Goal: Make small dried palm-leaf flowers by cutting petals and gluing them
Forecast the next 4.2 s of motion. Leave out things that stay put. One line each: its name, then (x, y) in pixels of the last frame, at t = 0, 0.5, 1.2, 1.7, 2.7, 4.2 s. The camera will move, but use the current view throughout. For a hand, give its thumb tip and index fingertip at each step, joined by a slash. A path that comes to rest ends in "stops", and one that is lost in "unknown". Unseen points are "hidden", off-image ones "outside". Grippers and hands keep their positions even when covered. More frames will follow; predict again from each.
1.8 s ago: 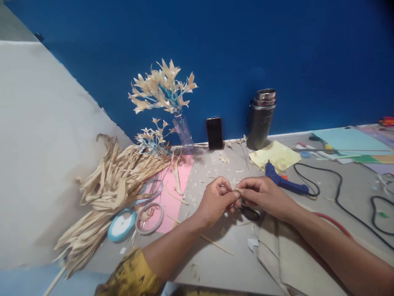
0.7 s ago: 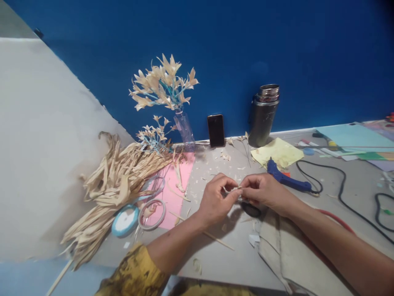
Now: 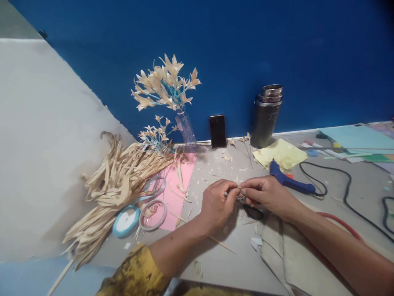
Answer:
left hand: (237, 189)/(240, 192) (235, 185)/(237, 189) (242, 186)/(239, 190) (229, 180)/(230, 175) (241, 188)/(236, 197) (241, 188)/(238, 197)
right hand: (241, 192)/(238, 196) (240, 186)/(242, 192) (238, 190)/(242, 195) (241, 192)/(244, 195) (241, 194)/(237, 190) (245, 174)/(247, 184)

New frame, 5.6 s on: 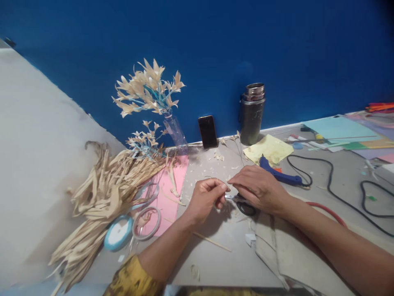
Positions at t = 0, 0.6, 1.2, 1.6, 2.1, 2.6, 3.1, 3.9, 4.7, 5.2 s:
left hand: (229, 184)/(228, 192) (222, 179)/(223, 187) (230, 189)/(232, 189) (225, 183)/(225, 184) (228, 187)/(228, 189) (229, 189)/(229, 184) (230, 189)/(230, 194) (229, 186)/(227, 193) (234, 190)/(229, 196) (224, 190)/(232, 182)
right hand: (235, 185)/(228, 187) (236, 180)/(234, 183) (235, 188)/(233, 187) (236, 180)/(231, 177) (236, 190)/(228, 183) (235, 183)/(235, 189) (233, 191)/(225, 188) (231, 187)/(228, 189) (230, 188)/(232, 191) (234, 194)/(236, 197)

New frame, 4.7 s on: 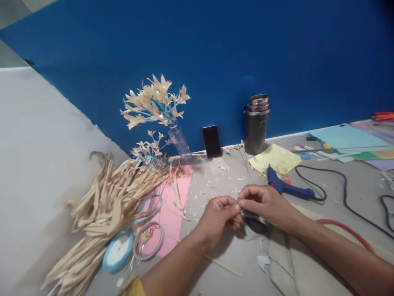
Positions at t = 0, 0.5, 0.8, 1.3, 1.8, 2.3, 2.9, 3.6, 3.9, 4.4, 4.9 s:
thin dried palm-leaf strip: (238, 203) (239, 206) (237, 207) (242, 195) (237, 198) (236, 199) (238, 201) (237, 203) stops
left hand: (243, 205)/(239, 211) (233, 204)/(240, 195) (233, 204)/(238, 208) (233, 195)/(231, 182) (243, 198)/(242, 193) (237, 198)/(236, 195) (240, 197)/(243, 193) (238, 198)/(229, 206) (234, 196)/(226, 205) stops
right hand: (240, 203)/(241, 205) (243, 209)/(246, 213) (242, 208)/(244, 212) (241, 195)/(246, 202) (240, 201)/(243, 209) (242, 203)/(243, 210) (239, 202)/(247, 211) (239, 208)/(241, 215) (241, 201)/(238, 211) (241, 212)/(237, 208) (240, 206)/(239, 212)

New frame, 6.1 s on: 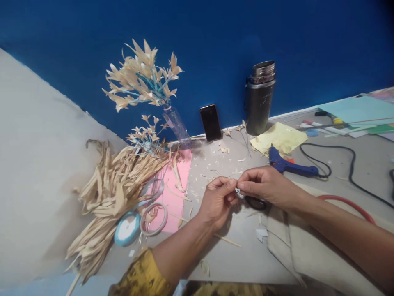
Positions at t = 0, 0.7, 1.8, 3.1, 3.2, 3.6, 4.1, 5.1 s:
thin dried palm-leaf strip: (237, 186) (238, 181) (237, 181) (239, 187) (240, 186) (237, 186) (251, 199) (239, 188)
left hand: (238, 181)/(231, 189) (239, 179)/(241, 176) (238, 178)/(233, 187) (242, 187)/(237, 186) (243, 186)/(239, 186) (237, 180)/(234, 183) (254, 197)/(248, 202) (249, 192)/(243, 193)
right hand: (236, 186)/(240, 192) (239, 182)/(243, 190) (239, 184)/(238, 185) (238, 192)/(245, 196) (238, 190)/(246, 196) (243, 191)/(240, 193) (249, 178)/(251, 184) (236, 184)/(243, 190)

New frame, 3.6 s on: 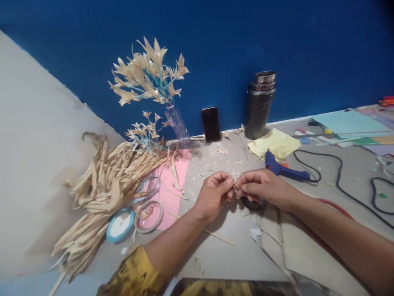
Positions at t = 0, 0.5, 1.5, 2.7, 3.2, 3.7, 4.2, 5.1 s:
thin dried palm-leaf strip: (235, 186) (250, 198) (237, 187) (221, 173) (209, 167) (207, 163) (207, 163) hidden
small pale palm-leaf petal: hidden hidden hidden hidden hidden hidden (229, 151) (230, 165)
left hand: (236, 179)/(232, 183) (253, 195)/(246, 200) (247, 192)/(240, 193) (222, 167)/(219, 175) (210, 162)/(209, 171) (209, 163)/(207, 171) (209, 164)/(208, 172) (225, 160)/(221, 167)
right hand: (241, 190)/(238, 192) (247, 178)/(248, 185) (235, 184)/(240, 189) (245, 159)/(246, 169) (230, 149)/(223, 149) (233, 145)/(229, 148) (231, 152)/(233, 154) (240, 168)/(232, 167)

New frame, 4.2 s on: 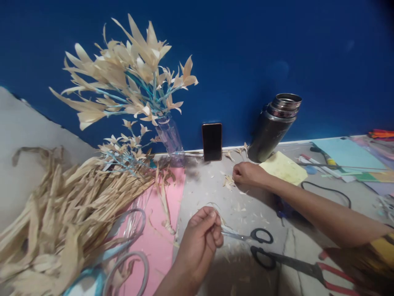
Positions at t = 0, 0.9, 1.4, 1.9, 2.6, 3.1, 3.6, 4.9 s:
small pale palm-leaf petal: (232, 177) (254, 227) (269, 229) (266, 186) (265, 176) (293, 188) (294, 197) (266, 196)
black-handled scissors: (250, 241) (250, 241) (250, 241) (250, 241) (250, 241) (250, 241) (250, 241) (283, 220)
blue hot glue gun: (285, 210) (285, 210) (285, 210) (285, 203) (288, 201) (293, 207) stops
left hand: (219, 212)/(215, 219) (251, 225)/(239, 224) (270, 230)/(258, 229) (265, 185)/(261, 185) (264, 170)/(258, 171) (294, 186)/(278, 182) (295, 198)/(281, 190) (266, 195)/(249, 188)
right hand: (234, 178)/(237, 180) (265, 231)/(255, 229) (280, 223)/(270, 227) (300, 206)/(295, 197) (299, 210)/(291, 198) unknown

